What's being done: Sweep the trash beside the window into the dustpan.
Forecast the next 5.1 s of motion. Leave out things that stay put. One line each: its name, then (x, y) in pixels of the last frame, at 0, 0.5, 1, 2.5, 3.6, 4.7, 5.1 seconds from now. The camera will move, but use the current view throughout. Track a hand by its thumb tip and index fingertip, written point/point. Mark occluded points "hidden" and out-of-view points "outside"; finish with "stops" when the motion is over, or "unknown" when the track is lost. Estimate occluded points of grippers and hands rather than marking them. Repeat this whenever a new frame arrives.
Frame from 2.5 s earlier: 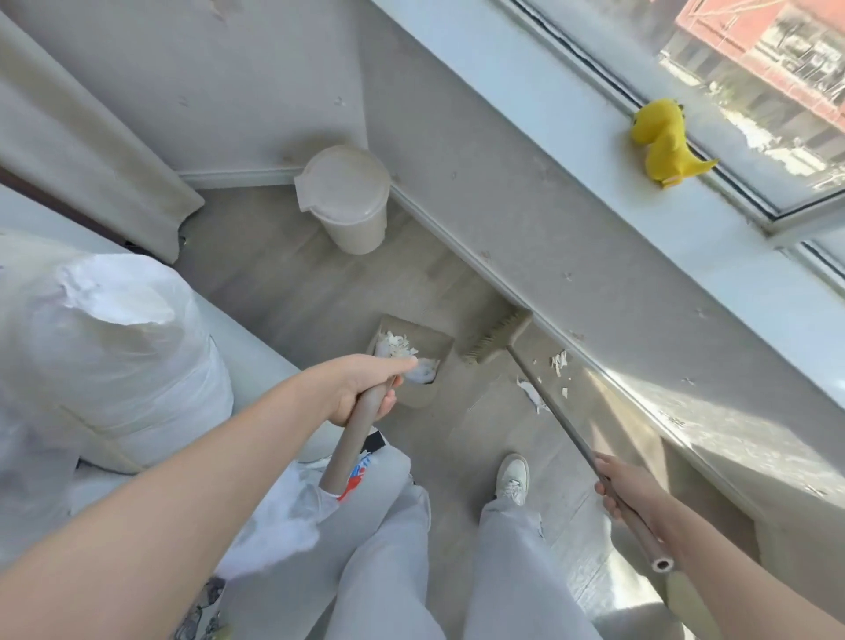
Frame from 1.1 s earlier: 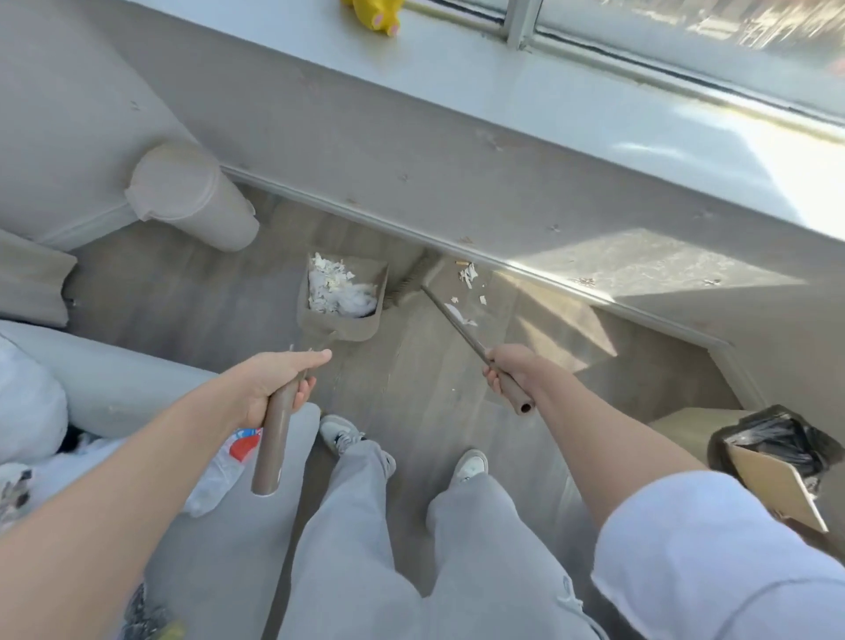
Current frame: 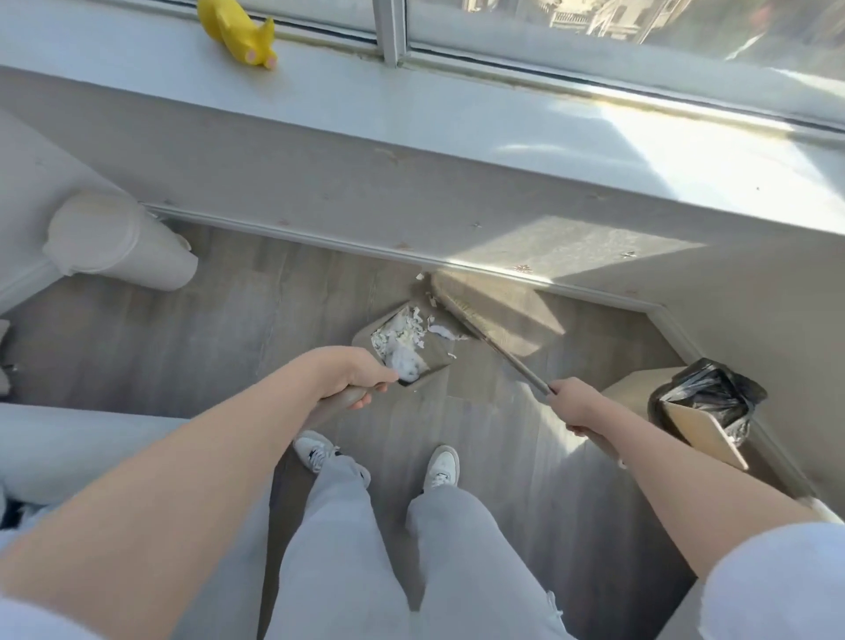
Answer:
long-handled beige dustpan: (401, 348) (399, 347) (353, 354) (332, 358) (344, 488) (358, 563) (347, 609)
beige broom with metal handle: (508, 356) (474, 358) (479, 301) (485, 313) (442, 419) (451, 495) (464, 527)
white paper scraps and fluff: (401, 343) (397, 343) (351, 350) (329, 355) (342, 481) (357, 555) (343, 602)
left hand: (395, 375)/(379, 393) (394, 371)/(376, 388) (335, 382)/(314, 403) (321, 393)/(301, 415) (325, 527)/(306, 558) (338, 623)/outside outside
right hand: (561, 399)/(552, 407) (534, 392)/(524, 402) (547, 334)/(536, 333) (539, 356)/(533, 352) (500, 435)/(498, 444) (507, 543)/(502, 549) (534, 558)/(530, 570)

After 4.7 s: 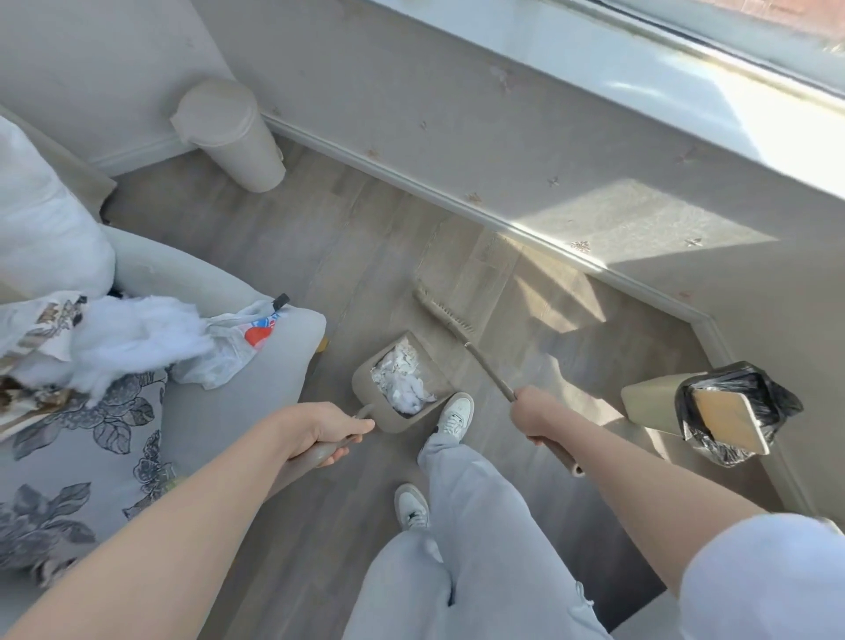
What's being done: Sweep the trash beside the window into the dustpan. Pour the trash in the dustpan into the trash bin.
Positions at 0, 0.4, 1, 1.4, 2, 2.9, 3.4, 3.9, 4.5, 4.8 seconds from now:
long-handled beige dustpan: (401, 384) (386, 411) (358, 452) (366, 451) (386, 482) outside outside outside outside outside
beige broom with metal handle: (487, 368) (496, 390) (472, 440) (460, 454) (514, 504) outside outside outside outside outside
white paper scraps and fluff: (401, 377) (384, 404) (358, 448) (363, 445) (385, 475) outside outside outside outside outside
swing-lid trash bin with black liner: (710, 410) (710, 410) (710, 410) (710, 410) (710, 410) (710, 410) (710, 410) (842, 462) outside outside
left hand: (374, 424)/(357, 446) (364, 442)/(346, 463) (335, 483)/(316, 507) (351, 486)/(333, 509) (372, 496)/(357, 538) outside outside outside outside outside
right hand: (531, 415)/(522, 425) (555, 424)/(548, 438) (530, 472)/(520, 479) (512, 476)/(509, 486) (582, 567)/(561, 562) outside outside outside outside outside

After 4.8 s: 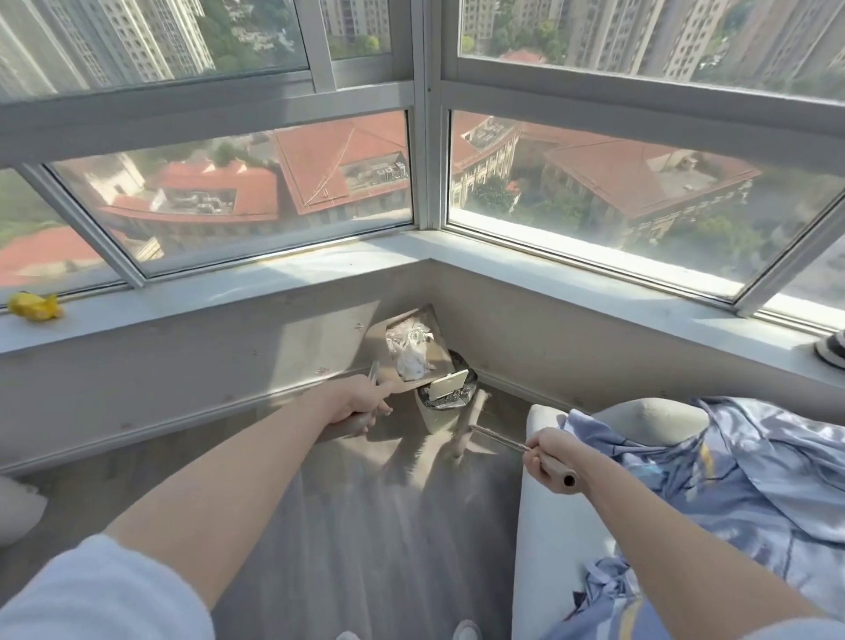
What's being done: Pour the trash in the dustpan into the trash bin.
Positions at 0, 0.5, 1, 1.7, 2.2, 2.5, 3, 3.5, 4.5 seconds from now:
long-handled beige dustpan: (409, 350) (413, 346) (417, 319) (422, 345) (420, 338) (422, 341) (423, 346) (425, 346) (426, 340)
beige broom with metal handle: (502, 439) (500, 426) (505, 423) (511, 401) stops
white paper scraps and fluff: (409, 347) (414, 345) (421, 324) (423, 354) (416, 358) (428, 378) hidden hidden hidden
left hand: (388, 386)/(384, 417) (395, 421)/(388, 433) (380, 457)/(374, 458) (377, 486)/(368, 484) (372, 493)/(362, 496) (380, 491)/(367, 497) (378, 493)/(364, 501) (392, 486)/(377, 496) (383, 489)/(372, 495)
right hand: (531, 452)/(534, 454) (518, 444)/(519, 445) (529, 445)/(528, 448) (546, 435)/(547, 440) (546, 432)/(548, 437) (553, 432)/(553, 437) (550, 435)/(552, 438) (560, 434)/(558, 441) (564, 429)/(561, 443)

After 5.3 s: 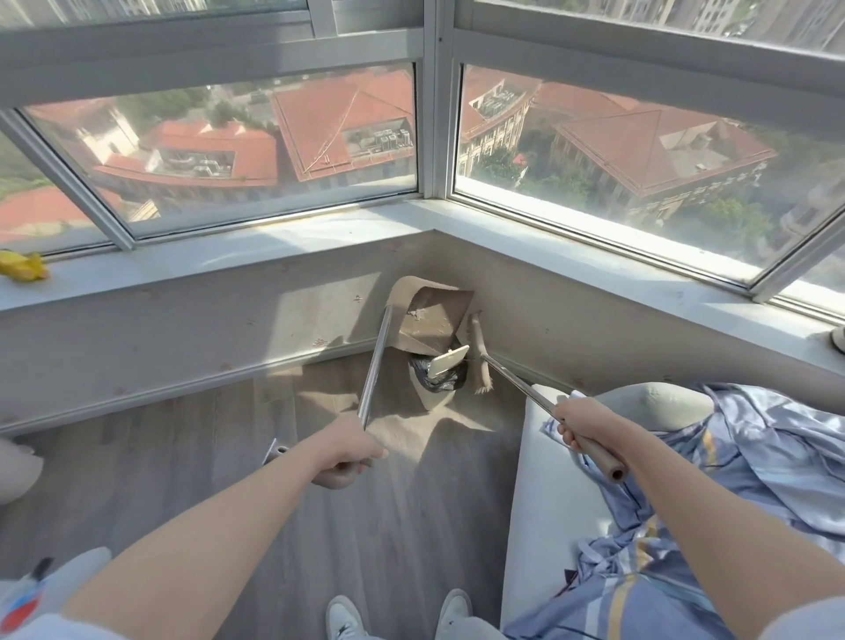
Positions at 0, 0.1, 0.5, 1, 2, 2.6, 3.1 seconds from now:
long-handled beige dustpan: (428, 317) (427, 314) (429, 311) (432, 305) (291, 377) (236, 390) (233, 315)
beige broom with metal handle: (520, 384) (518, 383) (512, 387) (517, 387) (430, 440) (267, 347) (232, 274)
left hand: (380, 457)/(366, 461) (377, 457)/(363, 460) (372, 451)/(361, 452) (371, 453)/(360, 457) (285, 378)/(288, 390) (253, 331)/(252, 361) (248, 273)/(241, 278)
right hand: (563, 420)/(564, 421) (565, 417)/(566, 419) (557, 417)/(556, 424) (560, 420)/(560, 424) (460, 430)/(457, 433) (272, 328)/(270, 325) (221, 260)/(219, 262)

